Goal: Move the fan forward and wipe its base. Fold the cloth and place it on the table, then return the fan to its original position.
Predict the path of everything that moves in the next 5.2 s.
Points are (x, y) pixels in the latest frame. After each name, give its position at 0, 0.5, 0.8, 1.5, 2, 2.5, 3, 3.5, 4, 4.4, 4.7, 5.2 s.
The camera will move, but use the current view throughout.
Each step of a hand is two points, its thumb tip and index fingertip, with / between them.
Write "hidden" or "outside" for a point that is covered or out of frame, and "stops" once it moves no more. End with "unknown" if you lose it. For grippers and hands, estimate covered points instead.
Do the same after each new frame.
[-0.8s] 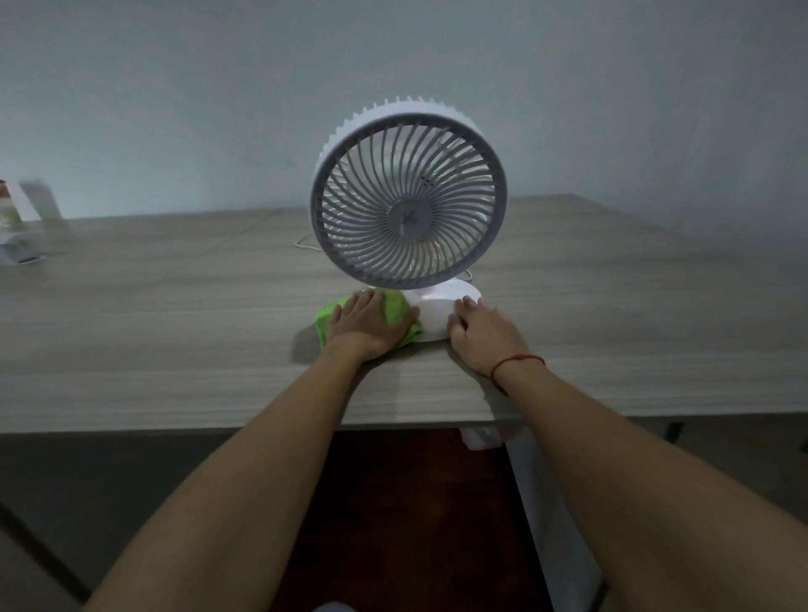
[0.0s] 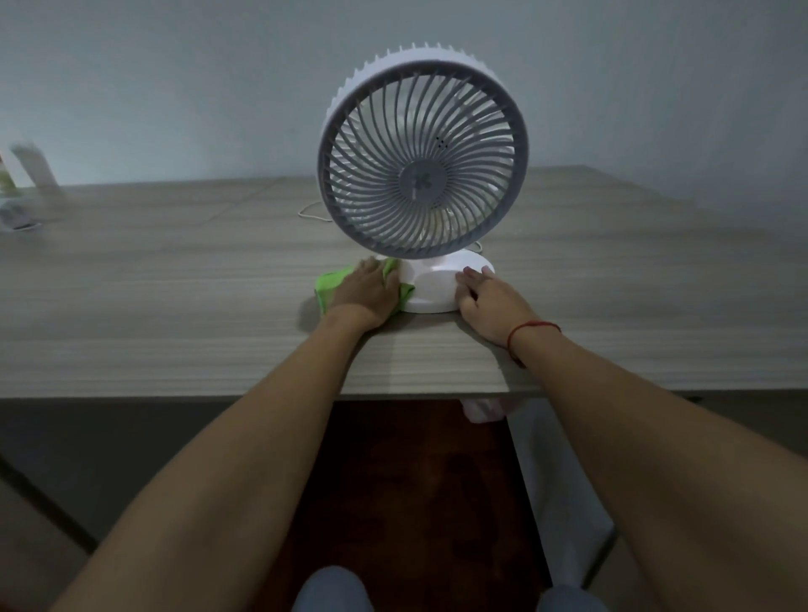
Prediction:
green cleaning cloth: (356, 285) (361, 286) (360, 284) (386, 281) (445, 303) (452, 315) (460, 314) (413, 313) (265, 320) (265, 321) (259, 310) (226, 307)
white desk fan: (423, 187) (424, 188) (426, 188) (429, 189) (445, 186) stops
left hand: (390, 271)/(387, 264) (385, 270)/(380, 272) (403, 267)/(400, 268) (431, 270)/(435, 262) (497, 291)/(491, 310) (432, 286)/(392, 279) (447, 299)/(405, 294) (405, 286)/(405, 304) (228, 291)/(201, 285) (239, 303)/(243, 293) (233, 295)/(238, 285) (310, 288)/(304, 303)
right hand: (463, 288)/(463, 284) (466, 289)/(463, 285) (462, 287)/(459, 276) (475, 290)/(468, 276) (513, 251)/(488, 274) (481, 263)/(508, 292) (484, 299)/(493, 296) (430, 282)/(427, 270) (293, 293)/(306, 271) (265, 309)/(281, 306) (254, 296)/(271, 285) (330, 276)/(342, 292)

